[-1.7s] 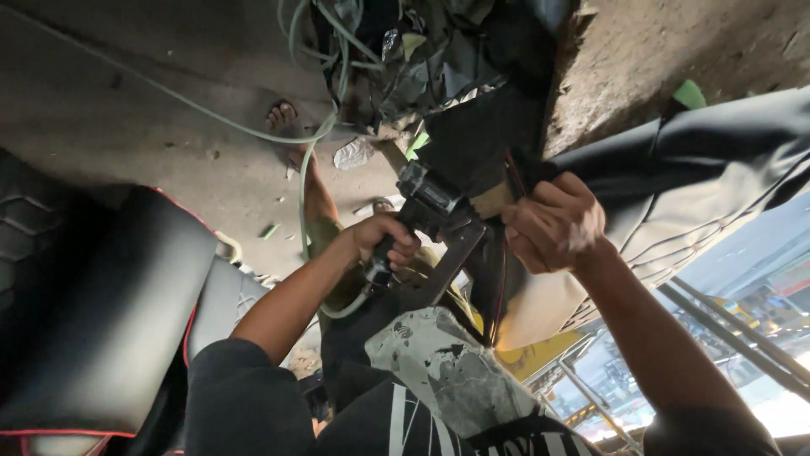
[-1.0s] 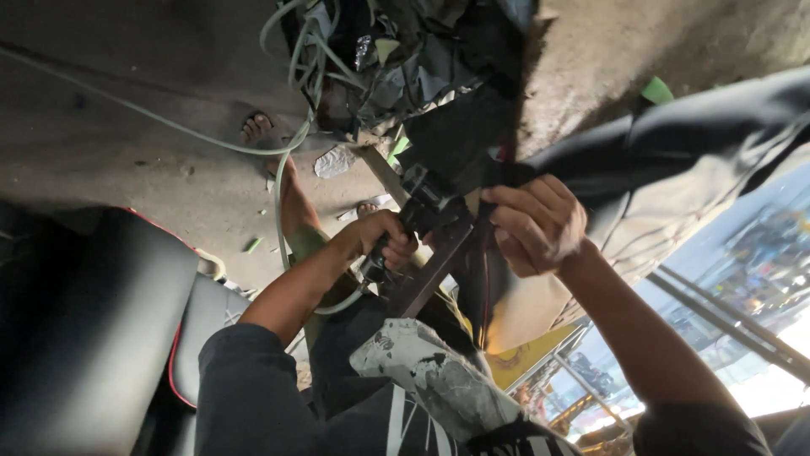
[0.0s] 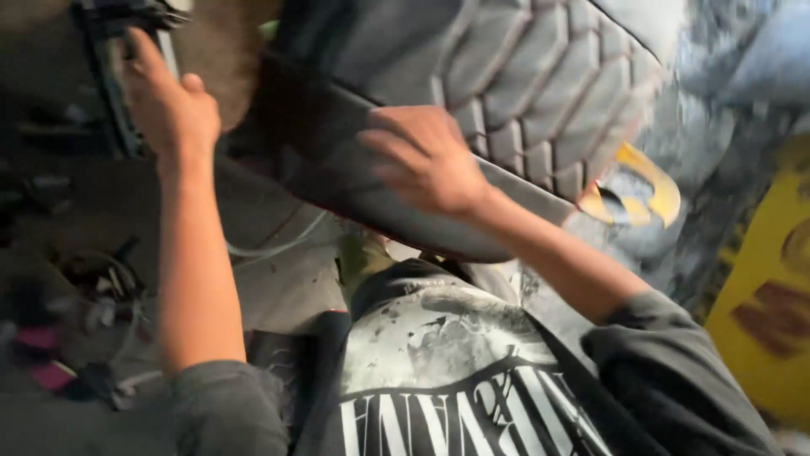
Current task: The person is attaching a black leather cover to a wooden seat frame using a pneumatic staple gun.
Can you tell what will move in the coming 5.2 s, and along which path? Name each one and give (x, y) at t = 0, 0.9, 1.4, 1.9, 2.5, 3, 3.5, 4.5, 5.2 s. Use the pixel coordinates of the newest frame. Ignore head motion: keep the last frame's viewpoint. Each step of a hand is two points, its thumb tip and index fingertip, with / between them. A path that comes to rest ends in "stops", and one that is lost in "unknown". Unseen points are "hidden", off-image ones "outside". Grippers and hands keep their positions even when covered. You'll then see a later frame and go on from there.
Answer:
wooden seat with black leather cover: (475, 108) (490, 74) (577, 57) (504, 79) (493, 35) (524, 43) (507, 52) (503, 38) (482, 35)
left hand: (191, 79)/(133, 35) (403, 204)/(373, 223) (415, 43)/(356, 32) (543, 100)/(528, 38) (618, 79)/(647, 36) (663, 31)/(706, 5) (644, 48)/(665, 42) (666, 49)/(665, 49) (671, 32)/(652, 42)
right hand: (383, 169)/(371, 140) outside (699, 127)/(673, 147) (571, 217)/(552, 217) (656, 89)/(649, 89) (647, 69)/(651, 60) (645, 63)/(642, 63) (624, 101)/(634, 79) (606, 86)/(599, 83)

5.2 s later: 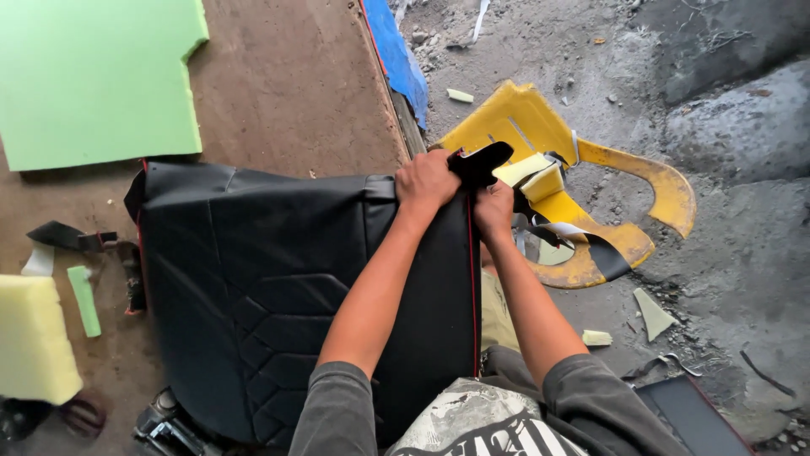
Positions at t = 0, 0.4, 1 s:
left hand: (451, 165)/(449, 175) (474, 194)/(475, 181) (476, 173)/(465, 175)
right hand: (477, 187)/(470, 189) (465, 167)/(460, 185) (486, 179)/(474, 192)

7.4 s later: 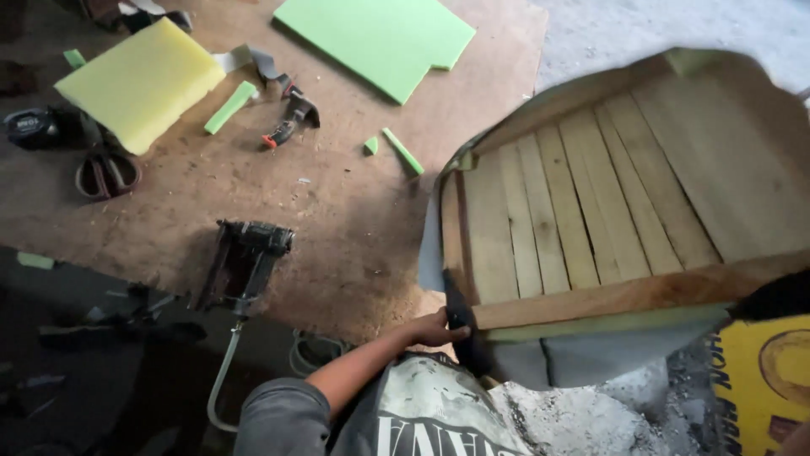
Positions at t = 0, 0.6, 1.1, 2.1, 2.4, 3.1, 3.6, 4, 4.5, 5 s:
wooden seat with black leather cover: (614, 209) (472, 254) (454, 237) (464, 238) (462, 233) (463, 224) (495, 202) (488, 186) (493, 191) (495, 111)
left hand: (472, 328)/(454, 313) (348, 187)/(332, 181) (385, 345)/(368, 333) (461, 393)/(459, 363) (443, 375)/(438, 372) (415, 333)/(412, 330) (456, 251)/(438, 266) (455, 210)/(443, 227) (462, 215)/(454, 233) (501, 158)/(483, 106)

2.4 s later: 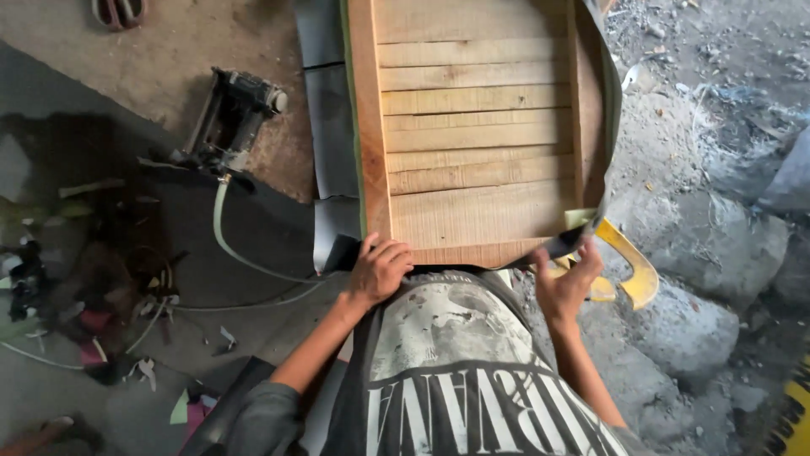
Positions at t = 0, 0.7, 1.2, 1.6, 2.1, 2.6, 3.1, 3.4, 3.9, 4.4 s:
pneumatic staple gun: (233, 124) (233, 124) (233, 124) (233, 124) (233, 124) (233, 124) (233, 124) (233, 124) (233, 124) (212, 122)
wooden seat with black leather cover: (471, 120) (470, 106) (458, 59) (447, 32) (449, 38) outside outside outside outside (419, 52)
left hand: (414, 269)/(410, 265) (392, 220)/(389, 217) (398, 121)/(377, 136) (396, 61)/(378, 83) (404, 69)/(389, 93) outside outside outside (237, 54)/(206, 42) (257, 137)/(226, 109)
right hand: (535, 253)/(575, 241) (431, 237)/(437, 228) (454, 148)/(481, 153) (457, 91)/(487, 98) (405, 98)/(439, 110) outside outside outside (425, 32)/(447, 45) (364, 166)/(400, 170)

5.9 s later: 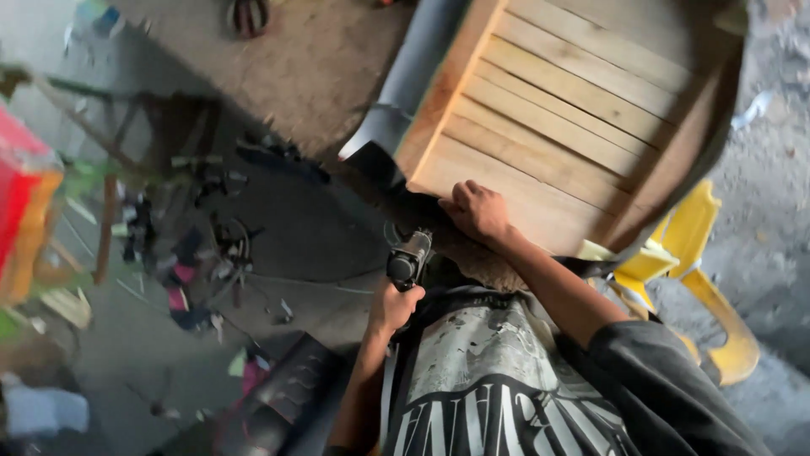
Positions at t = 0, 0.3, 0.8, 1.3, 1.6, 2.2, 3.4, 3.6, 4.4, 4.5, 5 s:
pneumatic staple gun: (408, 266) (391, 282) (371, 249) (383, 231) (397, 233) (379, 256) (393, 272) (394, 270) (402, 255) (412, 247) (422, 252)
wooden seat with black leather cover: (570, 108) (552, 111) (553, 120) (563, 125) (560, 127) (554, 122) (502, 98) (488, 84) (525, 109) stops
left hand: (415, 294)/(416, 307) (404, 302)/(397, 292) (389, 273)/(387, 284) (397, 255)/(402, 250) (407, 261)/(411, 265) (386, 280)/(380, 284) (402, 290)/(394, 270) (402, 292)/(396, 270) (410, 285)/(407, 290) (422, 279)/(414, 286) (425, 283)/(423, 285)
right hand: (441, 208)/(456, 201) (398, 202)/(417, 187) (402, 191)/(414, 187) (409, 190)/(418, 188) (406, 189)/(417, 188) (489, 252)/(514, 240) (485, 184)/(508, 200) (491, 157)/(521, 184) (452, 215)/(474, 223) (454, 213)/(475, 224) (458, 210)/(472, 221)

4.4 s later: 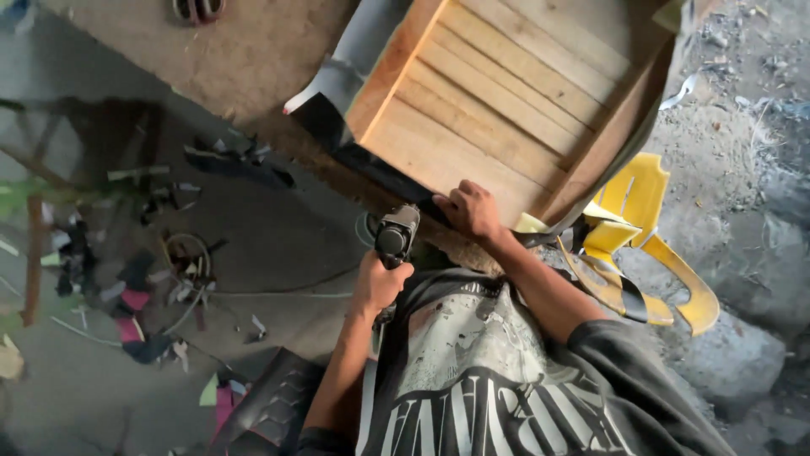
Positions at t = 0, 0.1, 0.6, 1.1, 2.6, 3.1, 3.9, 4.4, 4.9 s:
pneumatic staple gun: (394, 243) (404, 234) (414, 238) (395, 221) (407, 219) (403, 215) (381, 262) (393, 260) (404, 262)
wooden seat with black leather cover: (500, 89) (498, 89) (502, 87) (511, 85) hidden hidden outside outside (486, 105)
left hand: (403, 274)/(400, 280) (416, 266)/(409, 274) (420, 270)/(418, 272) (408, 249)/(402, 251) (408, 239)/(416, 233) (405, 239)/(410, 231) (395, 279)/(389, 274) (403, 277)/(395, 269) (408, 277)/(399, 266)

